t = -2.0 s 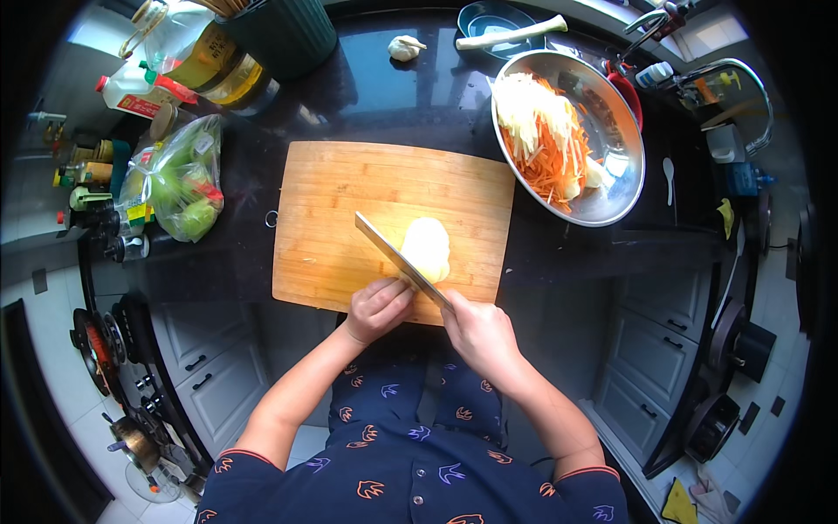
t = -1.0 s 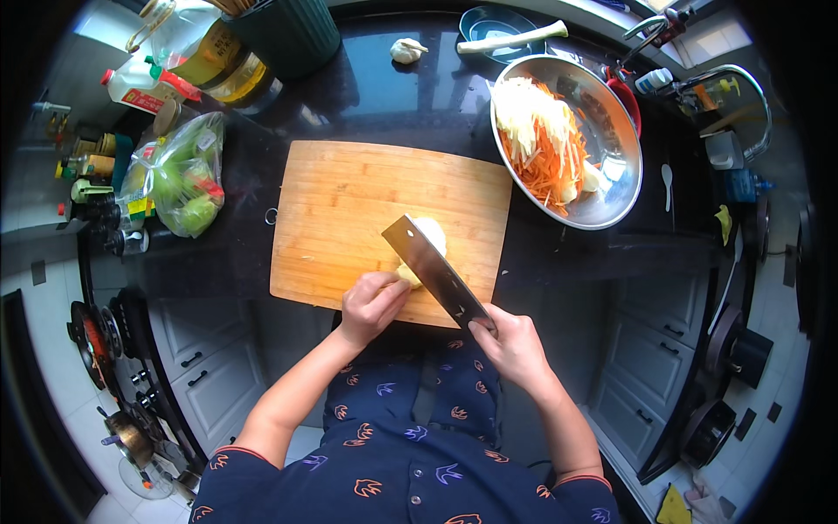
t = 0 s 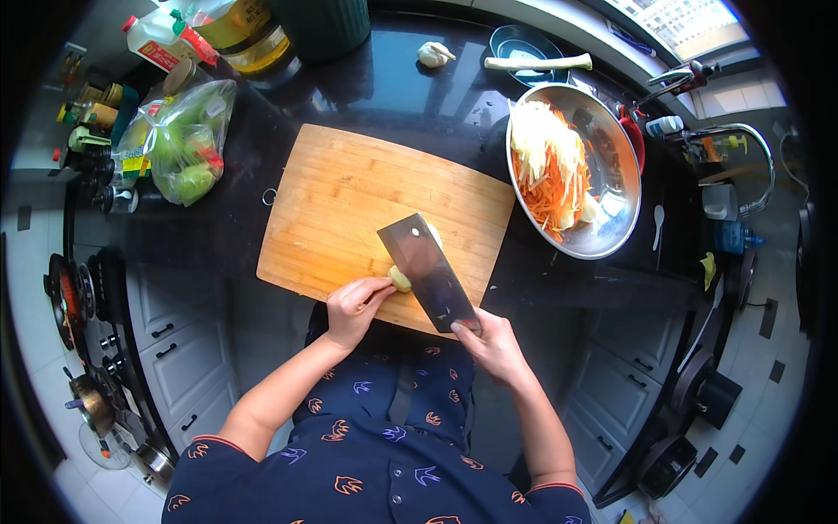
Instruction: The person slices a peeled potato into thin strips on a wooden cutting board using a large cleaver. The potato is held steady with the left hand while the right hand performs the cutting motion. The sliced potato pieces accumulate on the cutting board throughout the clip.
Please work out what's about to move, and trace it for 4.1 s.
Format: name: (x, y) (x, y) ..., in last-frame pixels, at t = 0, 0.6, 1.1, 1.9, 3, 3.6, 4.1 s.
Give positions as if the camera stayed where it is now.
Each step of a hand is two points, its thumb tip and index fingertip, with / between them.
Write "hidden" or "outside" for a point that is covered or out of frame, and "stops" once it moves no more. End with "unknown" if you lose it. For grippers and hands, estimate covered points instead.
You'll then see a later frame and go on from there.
large steel cleaver: (427, 272) (412, 261) (398, 253) (427, 255) (428, 272) (425, 268) (403, 259)
right hand: (456, 328)/(453, 312) (440, 317)/(438, 301) (426, 308)/(427, 294) (448, 321)/(451, 300) (450, 327)/(450, 324) (442, 327)/(442, 309) (422, 317)/(424, 299)

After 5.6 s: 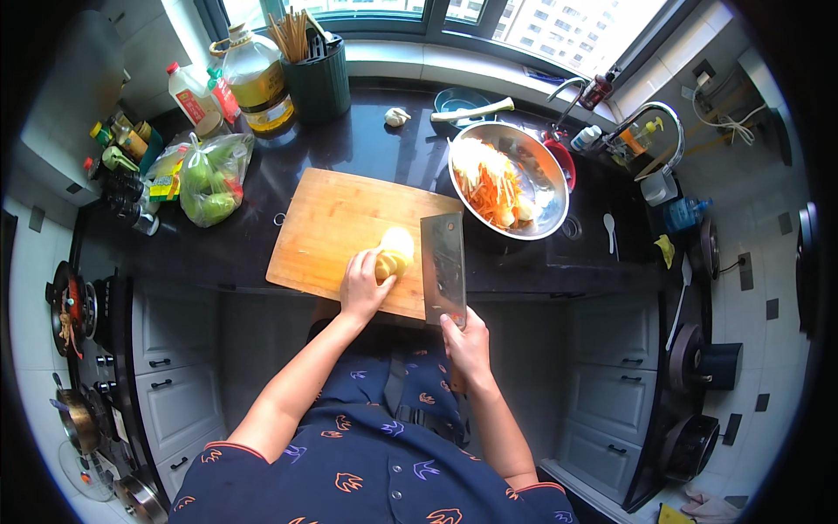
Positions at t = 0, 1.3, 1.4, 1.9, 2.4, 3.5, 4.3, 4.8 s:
left hand: (397, 280)/(380, 248) (403, 267)/(406, 240) (402, 263)/(406, 236) (405, 265)/(412, 242) (396, 266)/(402, 243) (369, 267)/(379, 247) (367, 271)/(367, 233) (369, 267)/(373, 235)

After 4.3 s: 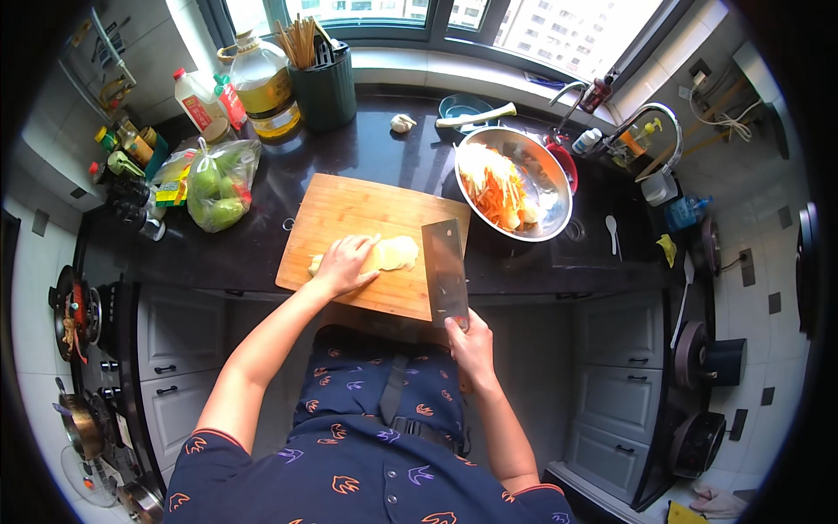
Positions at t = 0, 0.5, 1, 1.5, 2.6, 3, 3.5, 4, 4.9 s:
peeled potato: (385, 254) (384, 255) (387, 254) (386, 253) (374, 254) (372, 255) (369, 254) stops
left hand: (376, 275)/(376, 238) (379, 270)/(383, 239) (372, 274)/(379, 253) (369, 272)/(376, 254) (346, 274)/(350, 253) (347, 272)/(350, 255) (336, 274)/(339, 247) (331, 277)/(335, 248) (330, 275)/(330, 253)

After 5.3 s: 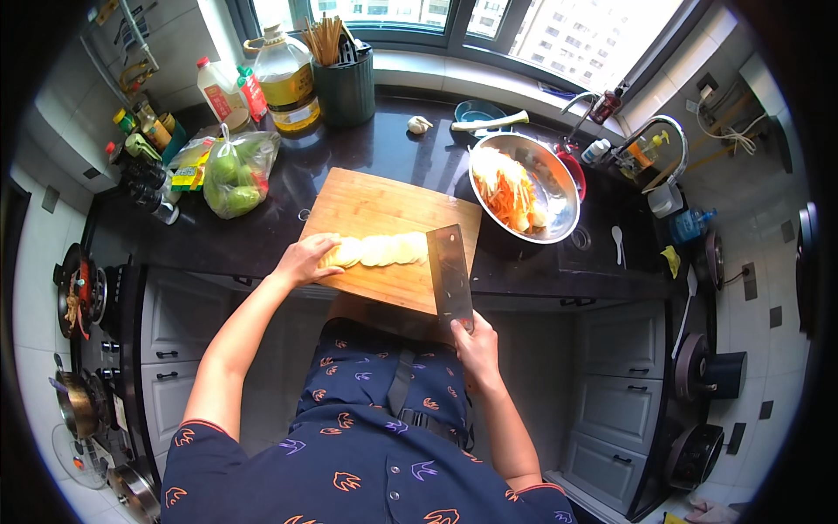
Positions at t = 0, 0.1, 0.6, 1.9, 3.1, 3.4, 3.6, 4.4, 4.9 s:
large steel cleaver: (449, 274) (451, 274) (449, 273) (458, 250) (436, 244) (434, 245) (432, 245) (422, 247) (408, 249)
peeled potato: (375, 250) (374, 250) (370, 251) (378, 259) (341, 268) (333, 266) (326, 266) (314, 265) (316, 264)
left hand: (341, 270)/(340, 241) (339, 272)/(338, 239) (324, 276)/(333, 237) (401, 201)/(397, 180) (406, 260)/(406, 234) (397, 258)/(402, 236) (397, 258)/(403, 237) (391, 258)/(401, 248) (390, 253)/(398, 250)
right hand: (454, 322)/(453, 317) (456, 322)/(454, 316) (455, 320)/(453, 314) (458, 301)/(468, 281) (445, 291)/(449, 275) (443, 291)/(448, 273) (443, 290)/(447, 273) (440, 283)/(445, 276) (440, 291)/(439, 282)

